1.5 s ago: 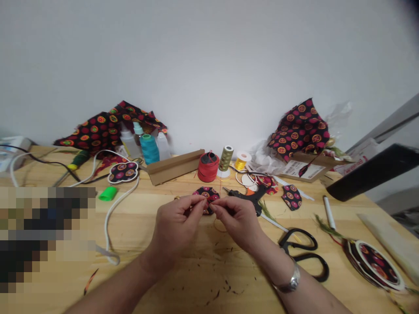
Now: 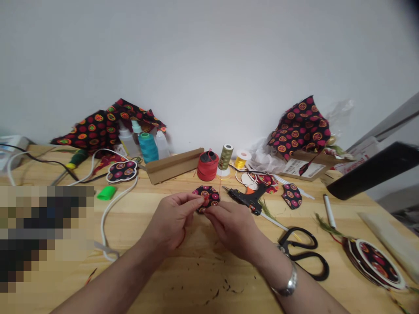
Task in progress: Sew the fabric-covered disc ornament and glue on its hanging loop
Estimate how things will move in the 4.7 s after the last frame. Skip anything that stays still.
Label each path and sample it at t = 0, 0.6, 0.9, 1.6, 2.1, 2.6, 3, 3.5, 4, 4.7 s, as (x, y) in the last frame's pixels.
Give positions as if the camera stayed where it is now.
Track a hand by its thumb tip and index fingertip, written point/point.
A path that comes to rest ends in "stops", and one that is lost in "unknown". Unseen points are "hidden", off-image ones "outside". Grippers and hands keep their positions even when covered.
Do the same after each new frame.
red cord loop: (206, 201) (216, 214) (213, 210) (185, 244) (212, 208) (213, 206) (213, 206) (211, 204) (206, 201) (207, 205)
thin red thread: (220, 192) (220, 187) (218, 227) (217, 228) (217, 228) (217, 228) (216, 227) (215, 227) (219, 189) (220, 193)
left hand: (206, 198)/(204, 202) (216, 215)/(214, 219) (214, 209)/(212, 213) (212, 207)/(210, 210) (213, 207)/(214, 207) (214, 205)/(215, 213) (214, 208)/(216, 210) (209, 208)/(213, 211) (207, 199)/(208, 200) (209, 205)/(212, 206)
right hand: (210, 214)/(204, 214) (216, 206)/(214, 211) (216, 205)/(212, 206) (211, 208)/(211, 209) (213, 206)/(214, 207) (214, 203)/(216, 208) (214, 202)/(216, 207) (211, 201)/(214, 209) (207, 206)/(208, 209) (213, 219)/(206, 217)

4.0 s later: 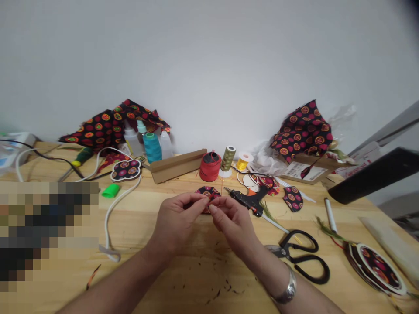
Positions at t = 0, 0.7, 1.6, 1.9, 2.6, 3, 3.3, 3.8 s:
red cord loop: (209, 201) (210, 205) (211, 206) (210, 204) (213, 206) (219, 206) (212, 204) (212, 206)
left hand: (210, 199)/(212, 201) (212, 205)/(215, 206) (210, 199)/(212, 201) (209, 200)/(210, 202) (213, 208)/(217, 210) (218, 211)/(221, 213) (210, 202)/(213, 204) (212, 204)/(214, 206)
right hand: (210, 206)/(211, 209) (216, 219)/(209, 217) (218, 211)/(210, 212) (216, 215)/(209, 216) (223, 213)/(217, 214) (222, 204)/(218, 209) (217, 214)/(211, 218) (217, 219)/(213, 224)

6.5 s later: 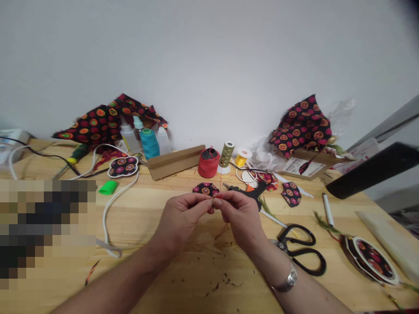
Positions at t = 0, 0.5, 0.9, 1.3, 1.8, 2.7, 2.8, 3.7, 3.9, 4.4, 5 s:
red cord loop: (215, 198) (215, 202) (216, 201) (215, 201) (216, 201) (216, 201) (214, 197) (206, 204) (206, 205) (208, 204) (215, 202)
thin red thread: (221, 230) (224, 231) (224, 231) (224, 231) (224, 231) (225, 232) (224, 231) (221, 188) stops
left hand: (213, 200)/(214, 210) (212, 198)/(216, 211) (215, 201)/(216, 209) (215, 203)/(216, 209) (216, 203)/(215, 208) (215, 203)/(215, 207) (213, 199)/(211, 205) (208, 196)/(209, 195) (208, 194)/(209, 195) (211, 199)/(212, 201) (214, 202)/(216, 208)
right hand: (213, 201)/(215, 200) (218, 199)/(219, 203) (218, 201)/(218, 203) (217, 201)/(219, 202) (217, 202)/(217, 203) (216, 202)/(216, 201) (214, 203)/(214, 197) (214, 211)/(208, 207) (215, 211)/(209, 207) (215, 215)/(207, 212) (218, 203)/(214, 208)

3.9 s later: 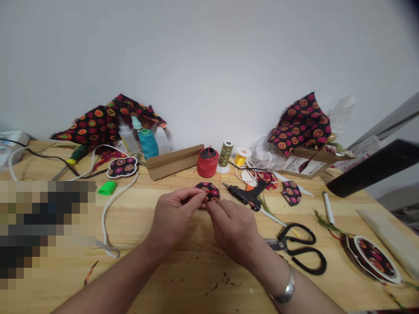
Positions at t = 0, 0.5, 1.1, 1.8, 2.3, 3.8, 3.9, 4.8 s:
red cord loop: (204, 204) (207, 204) (214, 202) (210, 202) (212, 200) (211, 199) (211, 199) (209, 202)
left hand: (206, 194)/(208, 194) (209, 199)/(211, 201) (213, 201)/(214, 208) (210, 198)/(212, 197) (211, 199)/(212, 201) (210, 196)/(210, 198) stops
right hand: (214, 211)/(207, 206) (213, 214)/(206, 212) (217, 202)/(213, 208) (211, 207)/(210, 212) (217, 204)/(212, 204) (215, 206)/(210, 205) (215, 204)/(211, 203) (211, 207)/(209, 213)

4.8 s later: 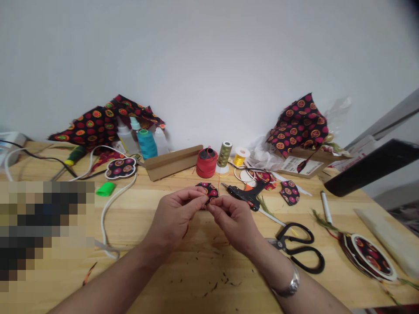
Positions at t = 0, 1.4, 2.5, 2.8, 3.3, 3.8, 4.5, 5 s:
red cord loop: (208, 202) (205, 200) (204, 206) (210, 206) (211, 199) (198, 203) (191, 222) (189, 219)
thin red thread: (218, 187) (219, 187) (219, 190) (219, 190) (218, 185) (216, 194) (226, 218) (223, 221)
left hand: (206, 196)/(207, 198) (203, 194)/(205, 197) (204, 199)/(207, 202) (213, 206)/(218, 210) (207, 196)/(211, 198) (203, 196)/(202, 201) (206, 195)/(200, 199) (203, 194)/(198, 198)
right hand: (210, 207)/(208, 214) (214, 209)/(209, 215) (211, 217)/(207, 222) (222, 211)/(213, 212) (216, 204)/(211, 209) (208, 215)/(202, 220) (249, 222)/(243, 225) (296, 211)/(292, 215)

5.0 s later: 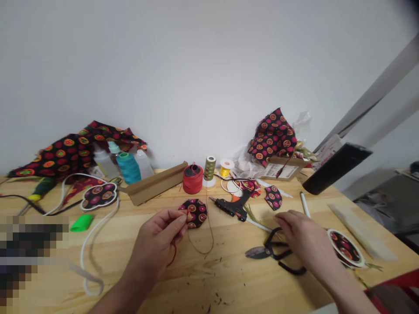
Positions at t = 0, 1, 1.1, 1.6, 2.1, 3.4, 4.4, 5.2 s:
black scissors: (275, 250) (241, 276) (236, 280) (221, 267) (272, 259) (273, 273) stops
red cord loop: (176, 246) (177, 247) (178, 248) (179, 280) (168, 293) outside outside outside
thin red thread: (211, 242) (211, 242) (211, 242) (211, 242) (211, 242) (211, 242) (204, 221) (207, 224)
left hand: (189, 216)/(185, 220) (186, 215)/(185, 218) (183, 215)/(183, 218) (187, 237)/(186, 242) (176, 246)/(172, 249) (212, 271)/(204, 281) (194, 267)/(190, 278) (194, 265)/(192, 273)

